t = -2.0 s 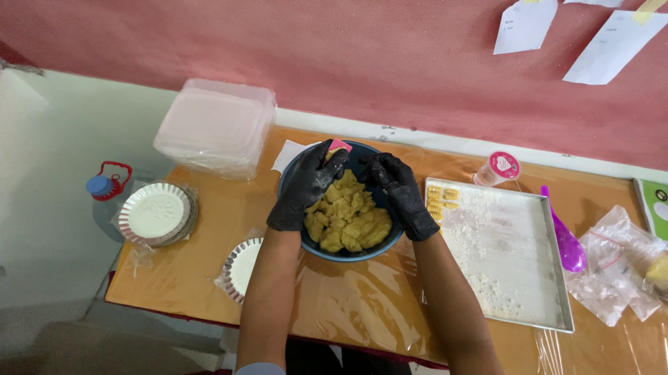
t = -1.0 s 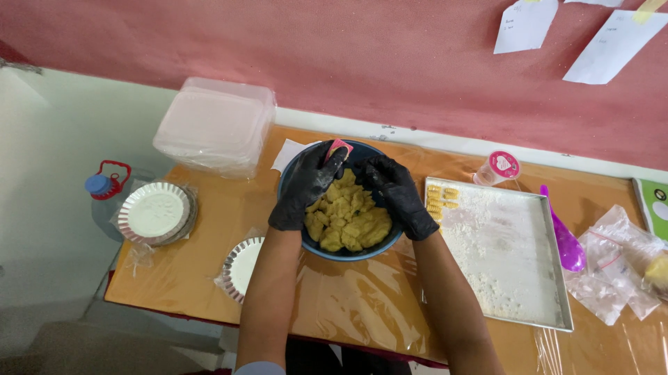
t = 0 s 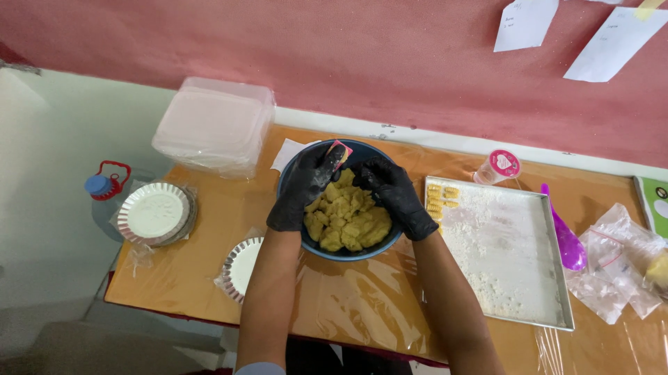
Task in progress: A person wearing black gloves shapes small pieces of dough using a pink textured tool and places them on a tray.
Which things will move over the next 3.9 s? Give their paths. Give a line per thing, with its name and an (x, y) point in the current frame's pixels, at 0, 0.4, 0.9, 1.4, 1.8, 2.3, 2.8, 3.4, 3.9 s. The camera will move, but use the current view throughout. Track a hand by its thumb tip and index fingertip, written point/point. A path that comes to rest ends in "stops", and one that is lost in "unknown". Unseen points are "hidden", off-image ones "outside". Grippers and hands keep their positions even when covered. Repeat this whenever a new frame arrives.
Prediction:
pink ridged dough paddle: (338, 151) (355, 166) (353, 167) (351, 181) (350, 184) stops
small piece of yellow dough: (343, 155) (359, 165) (357, 167) (358, 180) stops
left hand: (341, 142)/(338, 164) (350, 168)/(349, 157) (366, 176)/(366, 161) (366, 192)/(365, 162) (365, 189)/(371, 166) (362, 188)/(372, 169) (360, 191)/(370, 171) (364, 193)/(369, 175) (365, 190)/(363, 193)
right hand: (358, 176)/(354, 168) (371, 162)/(368, 151) (363, 167)/(364, 159) (362, 173)/(362, 168) (361, 172)/(359, 179) (360, 168)/(355, 182) (355, 174)/(355, 186) (366, 174)/(365, 175) (364, 175)/(360, 187)

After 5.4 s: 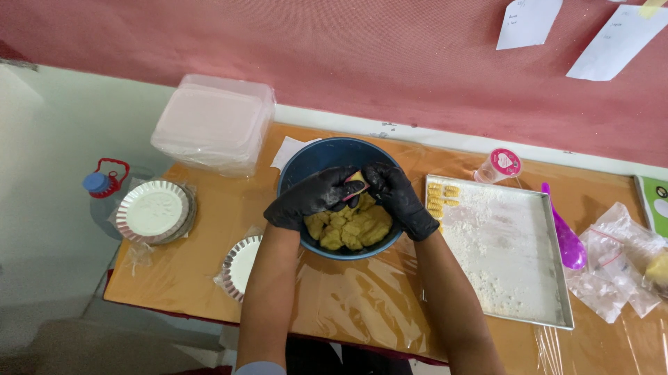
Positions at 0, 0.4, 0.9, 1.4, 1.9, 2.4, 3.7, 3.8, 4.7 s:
pink ridged dough paddle: (354, 187) (356, 182) (355, 183) (353, 191) (358, 186) (358, 182) (355, 179) (357, 177) (356, 168)
small piece of yellow dough: (357, 180) (360, 175) (359, 185) (361, 187) (363, 180) (361, 177) (358, 179) (361, 177) (363, 166)
left hand: (363, 182)/(369, 173) (359, 178)/(361, 172) (361, 183)/(368, 174) (356, 183)/(366, 169) (363, 182)/(366, 185) (363, 177)/(367, 173) (363, 186)/(373, 179) (360, 186)/(370, 174) (355, 160)/(353, 152)
right hand: (361, 173)/(360, 174) (372, 167)/(371, 167) (362, 171)/(362, 173) (363, 167)/(363, 179) (370, 167)/(369, 173) (362, 171)/(364, 170) (366, 167)/(366, 167) (371, 164)/(370, 164) (370, 156)/(370, 157)

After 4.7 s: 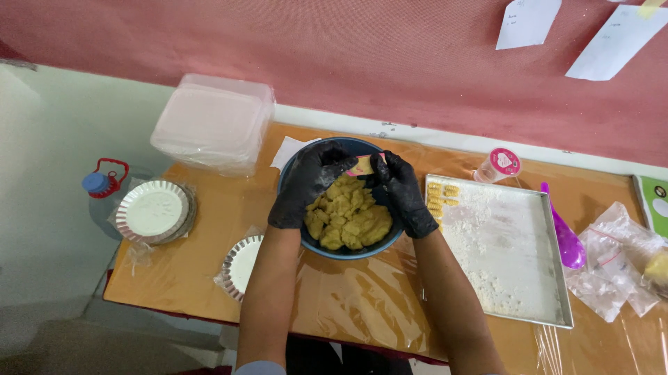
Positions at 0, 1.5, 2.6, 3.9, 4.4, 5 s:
small piece of yellow dough: (362, 166) (367, 162) (362, 195) stops
left hand: (354, 160)/(353, 152) (339, 148)/(338, 133) (352, 158)/(349, 142) stops
right hand: (369, 156)/(369, 157) (378, 160)/(375, 155) (353, 182)/(350, 180) (350, 185)/(352, 183) (351, 183)/(349, 181) (353, 180)/(359, 188)

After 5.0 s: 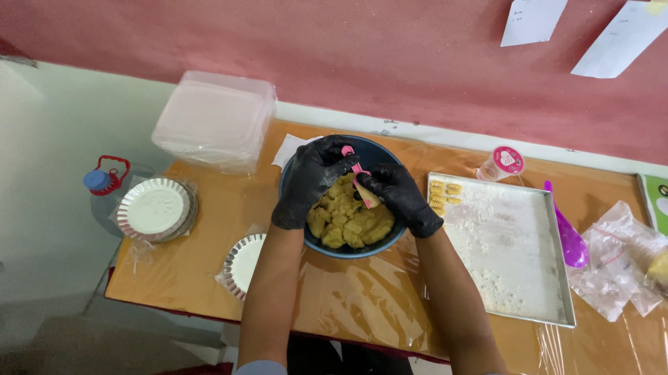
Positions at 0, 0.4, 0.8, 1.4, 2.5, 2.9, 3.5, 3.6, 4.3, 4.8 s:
pink ridged dough paddle: (358, 173) (353, 163) (348, 157) (348, 156) (351, 163) (355, 148) (359, 155) (360, 156) (363, 163) (362, 164)
small piece of yellow dough: (367, 193) (366, 175) (361, 165) (361, 165) (361, 176) (374, 152) (374, 148) (375, 148) stops
left hand: (353, 158)/(352, 143) (344, 145)/(338, 130) (338, 139)/(330, 124) (337, 136)/(328, 123) (344, 145)/(336, 128) (339, 141)/(331, 132) (358, 159)/(362, 149) (359, 163)/(363, 154) (356, 173)/(365, 152) (358, 173)/(366, 155)
right hand: (354, 178)/(361, 186) (379, 169)/(375, 170) (363, 171)/(359, 169) (359, 179)/(359, 173) (364, 174)/(363, 174) (376, 158)/(375, 151) (361, 165)/(390, 126) (361, 165)/(388, 127) (371, 157)/(392, 123) (367, 157)/(390, 124)

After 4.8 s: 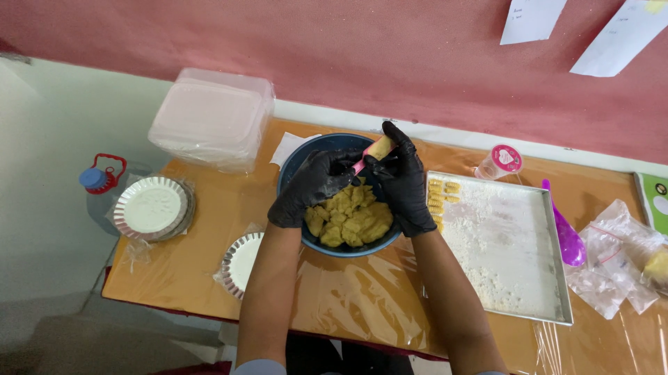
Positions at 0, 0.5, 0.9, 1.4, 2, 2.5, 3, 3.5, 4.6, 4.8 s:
pink ridged dough paddle: (361, 162) (360, 168) (362, 160) (360, 158) (361, 158) (360, 158) (359, 158) (346, 148) (341, 151) (339, 150)
small piece of yellow dough: (379, 148) (384, 163) (382, 157) (379, 159) (381, 159) (382, 159) (382, 159) (370, 157) (366, 165) (364, 165)
left hand: (357, 171)/(365, 153) (352, 169)/(364, 156) (355, 161)/(359, 147) (351, 151)/(358, 141) (350, 148)/(358, 140) (348, 147)/(356, 137) (348, 147)/(355, 137) (332, 136)/(332, 120) (328, 137)/(325, 115) (326, 134)/(321, 111)
right hand: (366, 156)/(389, 123) (368, 158)/(392, 122) (367, 158)/(386, 127) (362, 161)/(374, 138) (366, 158)/(373, 141) (368, 159)/(372, 142) (369, 159)/(371, 142) (370, 161)/(367, 142) (351, 166)/(357, 146) (353, 165)/(357, 146)

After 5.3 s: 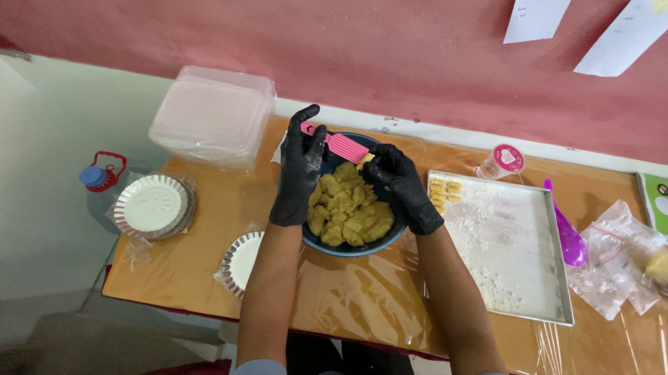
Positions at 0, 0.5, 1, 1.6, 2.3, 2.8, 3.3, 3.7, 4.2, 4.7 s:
small piece of yellow dough: (366, 159) (367, 158) (395, 154) (457, 208) (453, 200) stops
left hand: (323, 129)/(317, 108) (320, 126)/(313, 107) (313, 125)/(307, 107) (321, 127)/(315, 109) (323, 128)/(319, 109) (323, 128)/(321, 110) (326, 129)/(323, 111) (330, 130)/(328, 116) stops
right hand: (363, 166)/(365, 147) (367, 162)/(368, 147) (394, 161)/(403, 143) (455, 212)/(460, 204) (457, 211)/(463, 202) (458, 214)/(459, 204) (455, 212)/(457, 203) (465, 206)/(466, 193) (453, 211)/(456, 203) (453, 209)/(457, 203)

